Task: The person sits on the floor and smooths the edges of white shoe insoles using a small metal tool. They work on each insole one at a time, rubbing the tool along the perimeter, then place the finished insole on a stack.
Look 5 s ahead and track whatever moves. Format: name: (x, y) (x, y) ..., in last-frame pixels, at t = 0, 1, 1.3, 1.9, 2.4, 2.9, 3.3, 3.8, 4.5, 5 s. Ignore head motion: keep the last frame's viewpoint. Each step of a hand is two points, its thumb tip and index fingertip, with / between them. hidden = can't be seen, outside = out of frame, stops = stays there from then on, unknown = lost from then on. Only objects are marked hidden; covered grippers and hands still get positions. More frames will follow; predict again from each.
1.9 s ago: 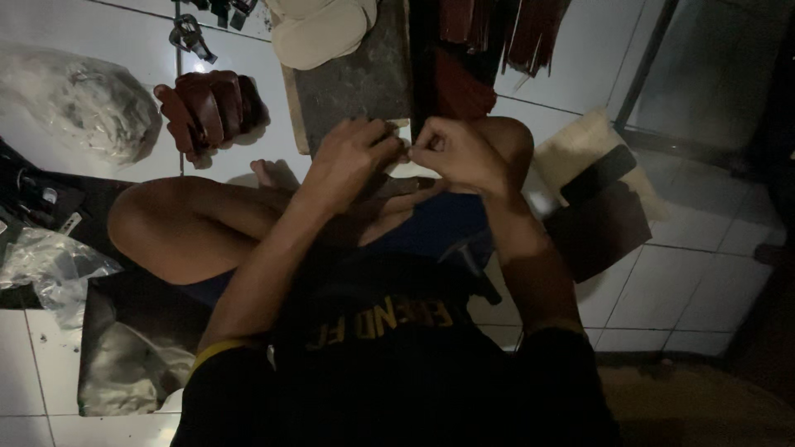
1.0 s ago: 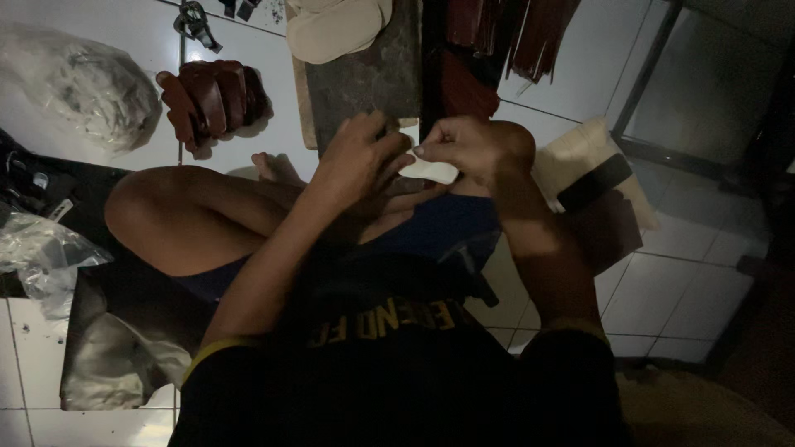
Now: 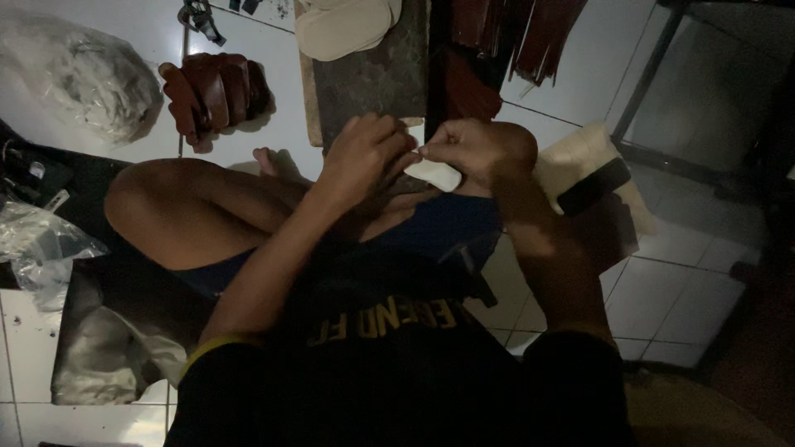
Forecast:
white oval insole: (431, 173) (429, 178) (426, 180) (422, 181) (418, 181) (415, 181) (410, 181) (404, 182) (403, 173) (402, 174)

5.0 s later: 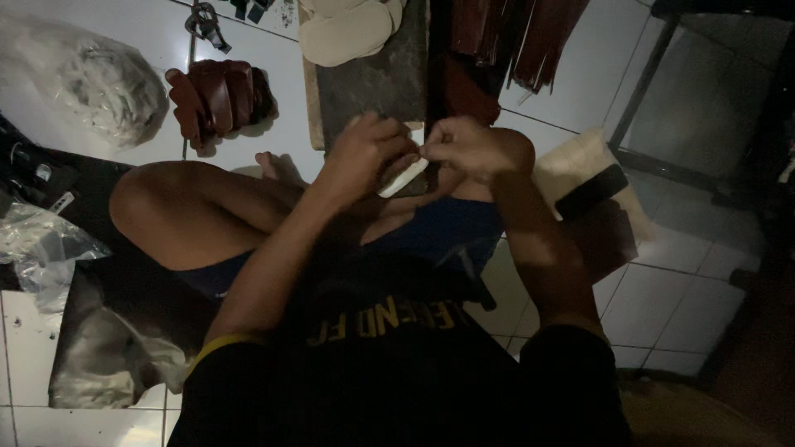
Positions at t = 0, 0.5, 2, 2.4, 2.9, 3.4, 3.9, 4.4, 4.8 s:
white oval insole: (404, 178) (408, 172) (413, 167) (414, 167) (415, 169) (414, 165) (412, 161) (415, 159) (415, 150)
left hand: (411, 157)/(411, 148) (411, 156)/(409, 147) (402, 167)/(404, 156) (402, 169)/(400, 160) (397, 174)/(398, 162) (386, 170)/(391, 160) (408, 176)/(396, 160) (400, 188)/(409, 168) (408, 178)/(405, 161)
right hand: (422, 150)/(429, 154) (422, 150)/(429, 153) (417, 155)/(431, 155) (414, 154)/(435, 158) (413, 158)/(439, 161) (415, 154)/(437, 156) (420, 147)/(429, 142) (417, 145)/(426, 141) (461, 263)/(486, 243)

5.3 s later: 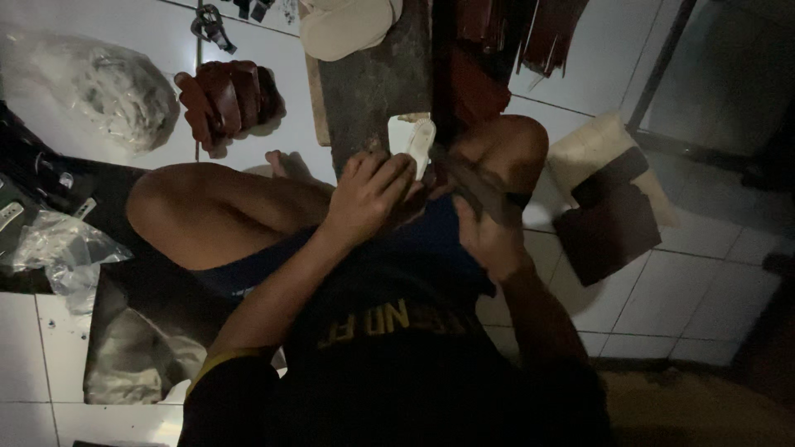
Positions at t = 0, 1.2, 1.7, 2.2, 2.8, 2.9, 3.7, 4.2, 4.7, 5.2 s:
white oval insole: (420, 147) (421, 160) (418, 153) (416, 153) (415, 153) (415, 156) (341, 115) (281, 84) (275, 69) (275, 69)
small dark hammer: (476, 190) (448, 158) (469, 143) (454, 143) (466, 167) (478, 202) (463, 224) hidden hidden hidden
left hand: (412, 186)/(410, 165) (415, 194)/(406, 182) (418, 192)/(411, 165) (418, 191)/(413, 168) (419, 197)/(410, 169) (416, 193)/(412, 165) (337, 143)/(338, 128) (280, 115)/(281, 94) (268, 100)/(254, 81) (304, 102)/(294, 97)
right hand: (463, 200)/(462, 192) (440, 160)/(440, 153) (452, 156)/(453, 158) (449, 160)/(451, 150) (456, 179)/(458, 166) (476, 207)/(489, 200) (453, 217)/(469, 199) (455, 220)/(463, 200) (454, 222)/(462, 203) (461, 220)/(461, 206)

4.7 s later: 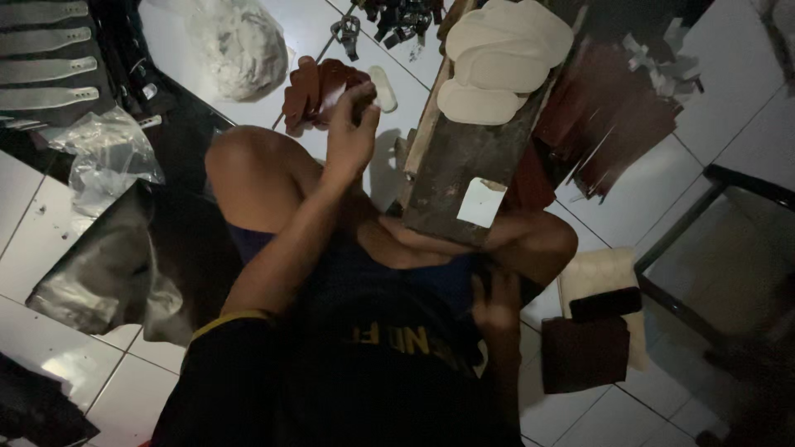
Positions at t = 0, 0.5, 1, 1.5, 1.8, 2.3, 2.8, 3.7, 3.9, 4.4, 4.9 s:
white oval insole: (383, 88) (383, 88) (383, 88) (372, 80) (377, 77) (369, 97) stops
white oval insole: (478, 103) (478, 103) (478, 103) (478, 103) (478, 103) (478, 103) (472, 106) (481, 227) (481, 229) (476, 237) (497, 246)
pile of reddish-brown leather pieces: (322, 93) (325, 93) (298, 95) (301, 109) stops
left hand: (374, 108)/(369, 88) (388, 123)/(381, 115) (366, 100)/(360, 92) (389, 110)/(395, 93) (389, 109)/(387, 107) (433, 120)/(428, 89) (452, 132)/(469, 101) (467, 221)/(480, 206) (466, 224)/(477, 211) (446, 228)/(466, 224) (467, 255)/(481, 242)
right hand: (475, 277)/(487, 263) (480, 278)/(484, 266) (479, 279)/(483, 263) (475, 273)/(480, 261) (475, 275)/(483, 261) (475, 272)/(476, 260) (475, 267)/(478, 260) (485, 221)/(489, 208) (488, 225)/(489, 213) (493, 243)/(481, 222) (492, 234)/(486, 232)

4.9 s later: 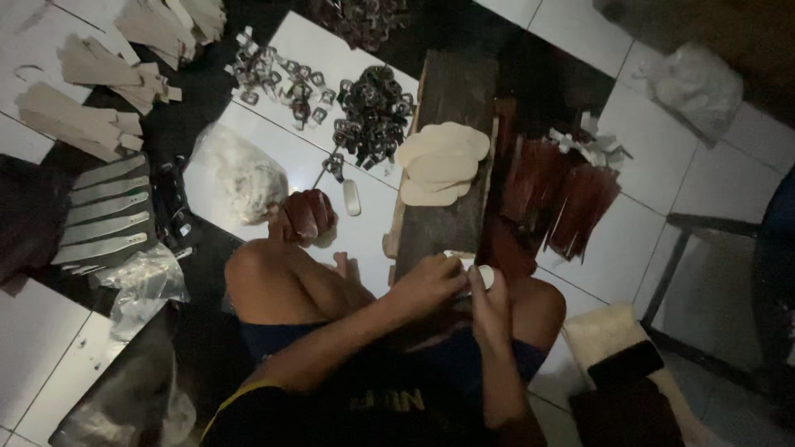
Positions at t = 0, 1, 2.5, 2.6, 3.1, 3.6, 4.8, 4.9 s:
white oval insole: (479, 278) (479, 259) (466, 276) (469, 277) (471, 279) stops
left hand: (457, 292)/(465, 278) (454, 269)/(462, 261) (459, 268)/(454, 254) stops
right hand: (475, 268)/(472, 268) (478, 247)/(473, 247) (463, 262)/(467, 262) stops

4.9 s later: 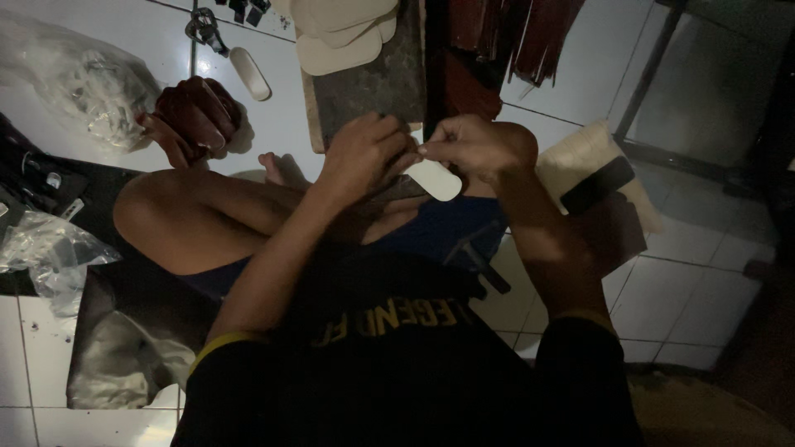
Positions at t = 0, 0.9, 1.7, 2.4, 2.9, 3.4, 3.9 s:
white oval insole: (434, 178) (429, 181) (424, 184) (415, 185) (409, 186) (405, 185) (399, 186)

